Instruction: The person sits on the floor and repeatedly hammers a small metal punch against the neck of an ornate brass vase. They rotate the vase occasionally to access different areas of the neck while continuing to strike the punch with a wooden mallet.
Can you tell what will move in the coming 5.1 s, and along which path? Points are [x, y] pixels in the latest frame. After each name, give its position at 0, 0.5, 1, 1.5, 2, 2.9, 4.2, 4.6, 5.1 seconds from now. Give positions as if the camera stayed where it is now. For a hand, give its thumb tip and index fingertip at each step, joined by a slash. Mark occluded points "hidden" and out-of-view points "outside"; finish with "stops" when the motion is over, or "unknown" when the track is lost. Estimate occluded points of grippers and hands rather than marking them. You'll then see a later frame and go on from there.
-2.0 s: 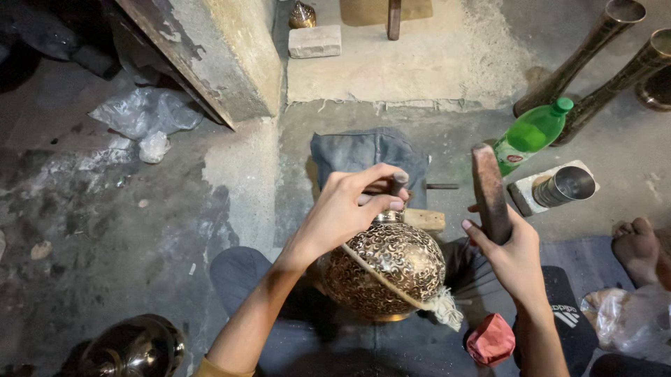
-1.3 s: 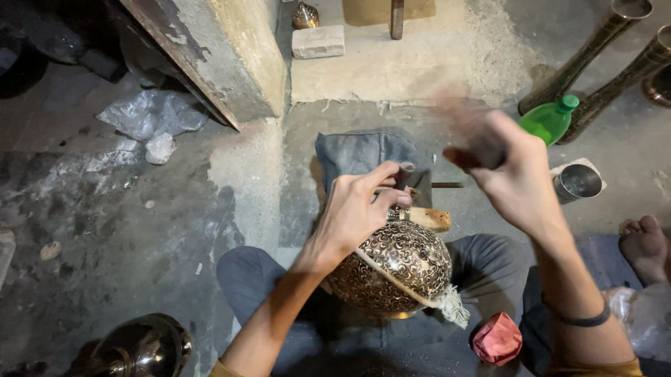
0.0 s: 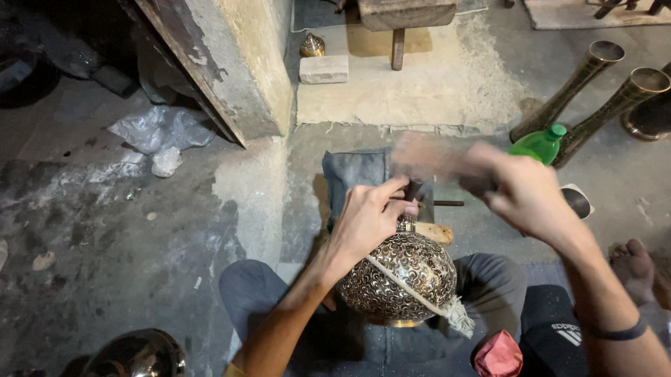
small metal punch: [412, 192] [412, 191] [413, 190] [413, 193] [416, 191] [417, 190] [419, 186] [424, 199] [423, 191]
wooden stick mallet: [440, 162] [439, 158] [440, 150] [419, 168] [459, 137] [470, 142] [539, 247] [507, 234] [514, 175]
left hand: [404, 198]/[412, 177] [405, 200]/[412, 183] [404, 200]/[415, 183] [403, 203]/[411, 191] [405, 199]/[416, 183] [407, 200]/[415, 183] [418, 197]/[431, 174] [418, 207]/[431, 190] [413, 202]/[426, 183]
right hand: [476, 192]/[461, 159] [462, 185]/[452, 137] [448, 181]/[447, 135] [461, 193]/[444, 150] [449, 182]/[451, 141] [460, 182]/[467, 142] [495, 237]/[504, 235] [477, 236]/[480, 242] [490, 187]/[496, 183]

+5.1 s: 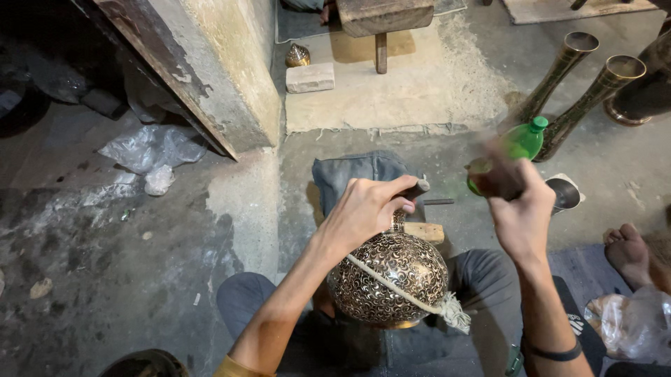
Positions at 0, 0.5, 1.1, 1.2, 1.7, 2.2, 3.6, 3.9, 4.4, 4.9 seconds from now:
small metal punch: [413, 192] [413, 190] [412, 187] [410, 187] [411, 187] [402, 188] [282, 274] [293, 280] [307, 223] [309, 228]
wooden stick mallet: [499, 170] [443, 166] [460, 159] [469, 170] [458, 171] [460, 193] [479, 281] [492, 328] hidden hidden
left hand: [404, 203]/[415, 183] [402, 197]/[417, 180] [400, 196]/[414, 176] [400, 196]/[412, 176] [399, 197]/[415, 177] [399, 194]/[411, 177] [289, 273]/[283, 264] [300, 282]/[294, 274] [312, 218]/[305, 213] [312, 223]/[309, 220]
right hand: [479, 182]/[484, 179] [460, 196]/[456, 163] [453, 181]/[465, 169] [453, 188]/[462, 172] [464, 199]/[466, 165] [481, 216]/[477, 184] [472, 302]/[492, 279] [524, 251]/[574, 226] [470, 197]/[463, 180] [488, 178]/[461, 164]

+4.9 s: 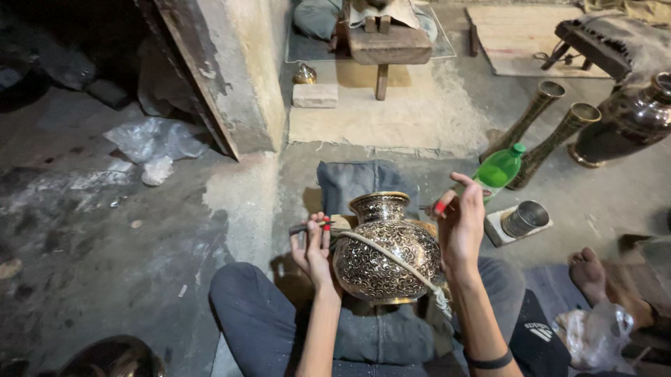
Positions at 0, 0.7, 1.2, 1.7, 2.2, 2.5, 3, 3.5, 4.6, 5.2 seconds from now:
small metal punch: [307, 226] [302, 231] [309, 214] [313, 226] [317, 224] [317, 221] [314, 219] [314, 206] stops
knotted white rope loop: [390, 254] [390, 254] [390, 254] [402, 220] [379, 225] [391, 235] [409, 249] [409, 249] [390, 225] [404, 235]
left hand: [310, 221]/[307, 219] [307, 226]/[303, 223] [315, 215]/[308, 208] [316, 223]/[311, 219] [320, 220]/[316, 216] [322, 218]/[317, 214] [319, 213]/[314, 208] [321, 204]/[314, 197] stops
right hand: [477, 187]/[454, 175] [459, 193]/[446, 188] [445, 201]/[434, 195] [431, 208]/[425, 201] [387, 237]/[387, 220] [381, 233]/[381, 220] [417, 220]/[415, 211] [429, 208]/[426, 198] [408, 220]/[409, 201] [444, 203]/[436, 192]

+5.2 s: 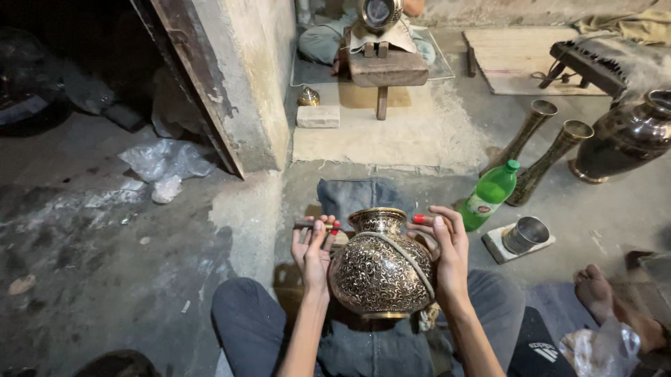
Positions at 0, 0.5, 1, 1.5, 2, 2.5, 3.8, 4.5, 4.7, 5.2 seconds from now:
small metal punch: [313, 227] [311, 228] [309, 232] [282, 247] [396, 214] [415, 218] [409, 214] [408, 212] [404, 211] [400, 209]
wooden stick mallet: hidden hidden hidden hidden [446, 352] [480, 252] [443, 215] [458, 198] [447, 195] [442, 179]
knotted white rope loop: [402, 251] [367, 245] [372, 263] [386, 280] stops
left hand: [320, 224]/[314, 218] [316, 227]/[309, 221] [314, 232]/[308, 226] [290, 246]/[282, 241] [402, 226]/[405, 210] [406, 224]/[419, 214] [395, 227]/[405, 209] [398, 221]/[404, 202] [404, 222]/[403, 204] [398, 220]/[399, 206]
right hand: [440, 219]/[432, 208] [381, 266]/[381, 244] [388, 287]/[395, 265] [475, 272]/[467, 266] [415, 341]/[413, 322] [471, 263]/[476, 249] [450, 235]/[448, 194] [453, 233]/[447, 189] [449, 230]/[440, 183] [439, 216]/[430, 169]

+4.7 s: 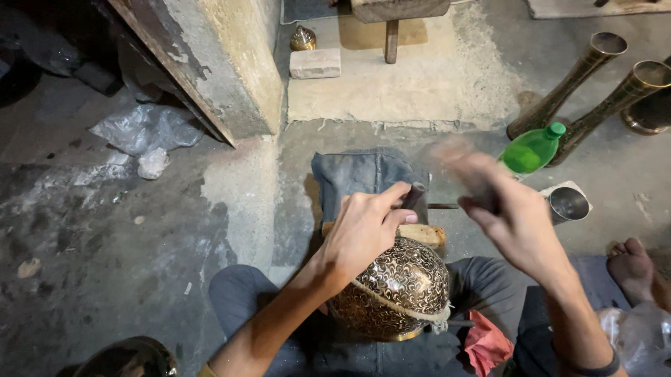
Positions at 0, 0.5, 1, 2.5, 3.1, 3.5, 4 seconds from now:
small metal punch: [412, 198] [408, 195] [402, 197] [389, 201] [385, 203] [378, 203] [376, 210]
wooden stick mallet: [467, 173] [461, 158] [428, 176] [383, 175] [383, 162] [379, 155] [362, 185]
left hand: [412, 212]/[412, 189] [405, 209]/[407, 191] [400, 208]/[396, 198] [388, 212]/[388, 196] [381, 216]/[387, 210] [377, 213]/[384, 205] [377, 215]/[387, 211]
right hand: [467, 214]/[459, 159] [456, 202]/[447, 145] [455, 199]/[444, 143] [421, 188]/[397, 142] [414, 188]/[382, 134] [411, 189]/[374, 135] [405, 190]/[365, 146]

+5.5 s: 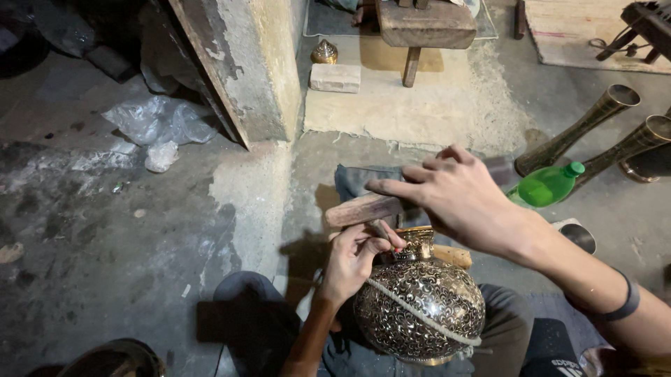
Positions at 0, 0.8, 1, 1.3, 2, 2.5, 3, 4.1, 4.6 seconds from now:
small metal punch: [383, 231] [371, 235] [370, 234] [371, 237] [384, 228] [418, 216] [413, 216] [424, 218] [426, 221]
wooden stick mallet: [377, 205] [372, 208] [369, 206] [370, 212] [546, 252] [513, 227] [443, 177] [455, 184] [493, 174]
left hand: [387, 235]/[390, 239] [379, 239]/[381, 246] [378, 239]/[377, 246] [377, 243]/[375, 252] [405, 241]/[408, 225] [410, 227]/[420, 209] [403, 225]/[413, 207] [410, 224]/[422, 206] [411, 227]/[424, 206]
right hand: [418, 198]/[366, 167] [411, 200]/[357, 178] [420, 206]/[362, 171] [415, 202]/[350, 177] [510, 254]/[538, 236] [480, 248]/[488, 249] [474, 216]/[477, 184] [473, 211]/[485, 194] [475, 207]/[484, 187]

